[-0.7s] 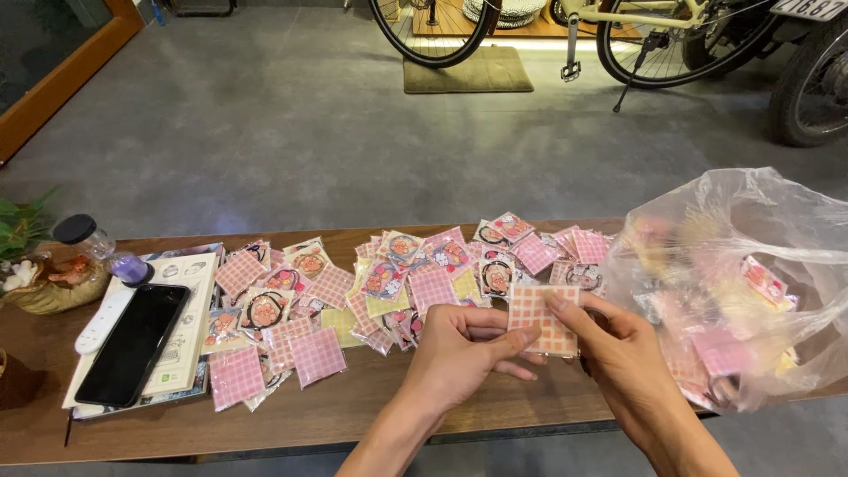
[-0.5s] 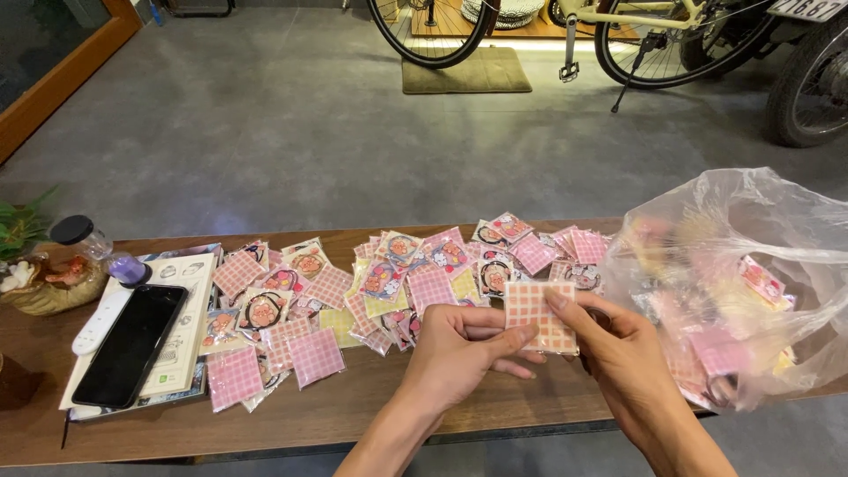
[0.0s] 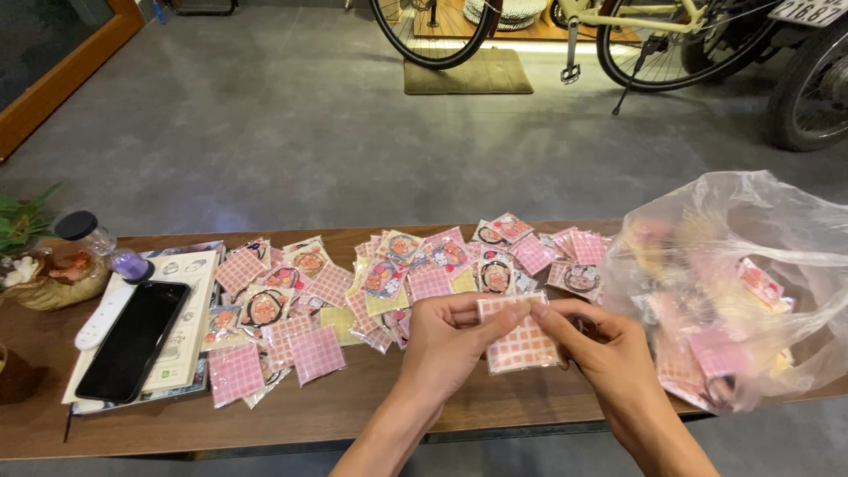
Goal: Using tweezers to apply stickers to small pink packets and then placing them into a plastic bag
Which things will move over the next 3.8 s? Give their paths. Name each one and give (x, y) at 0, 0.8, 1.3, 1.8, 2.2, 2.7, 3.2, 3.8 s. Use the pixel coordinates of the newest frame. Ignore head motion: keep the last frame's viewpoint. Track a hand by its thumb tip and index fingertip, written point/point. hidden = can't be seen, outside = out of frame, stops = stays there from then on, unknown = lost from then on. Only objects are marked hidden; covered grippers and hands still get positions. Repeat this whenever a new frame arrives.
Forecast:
orange-pink checkered packet: (518, 334) (527, 334) (513, 325) (517, 326) (502, 311) (520, 333) (535, 334) (524, 388)
left hand: (524, 309)/(525, 302) (507, 295)/(527, 311) (495, 304)/(508, 306) (535, 361)/(525, 332) (496, 333)/(497, 343) (515, 322)/(530, 305) (492, 321)/(487, 342) (454, 410)/(438, 405)
right hand: (539, 308)/(526, 316) (546, 305)/(534, 317) (575, 290)/(565, 291) (564, 290)/(508, 312) (550, 294)/(499, 304) (536, 329)/(529, 312) (553, 332)/(554, 333) (531, 370)/(534, 375)

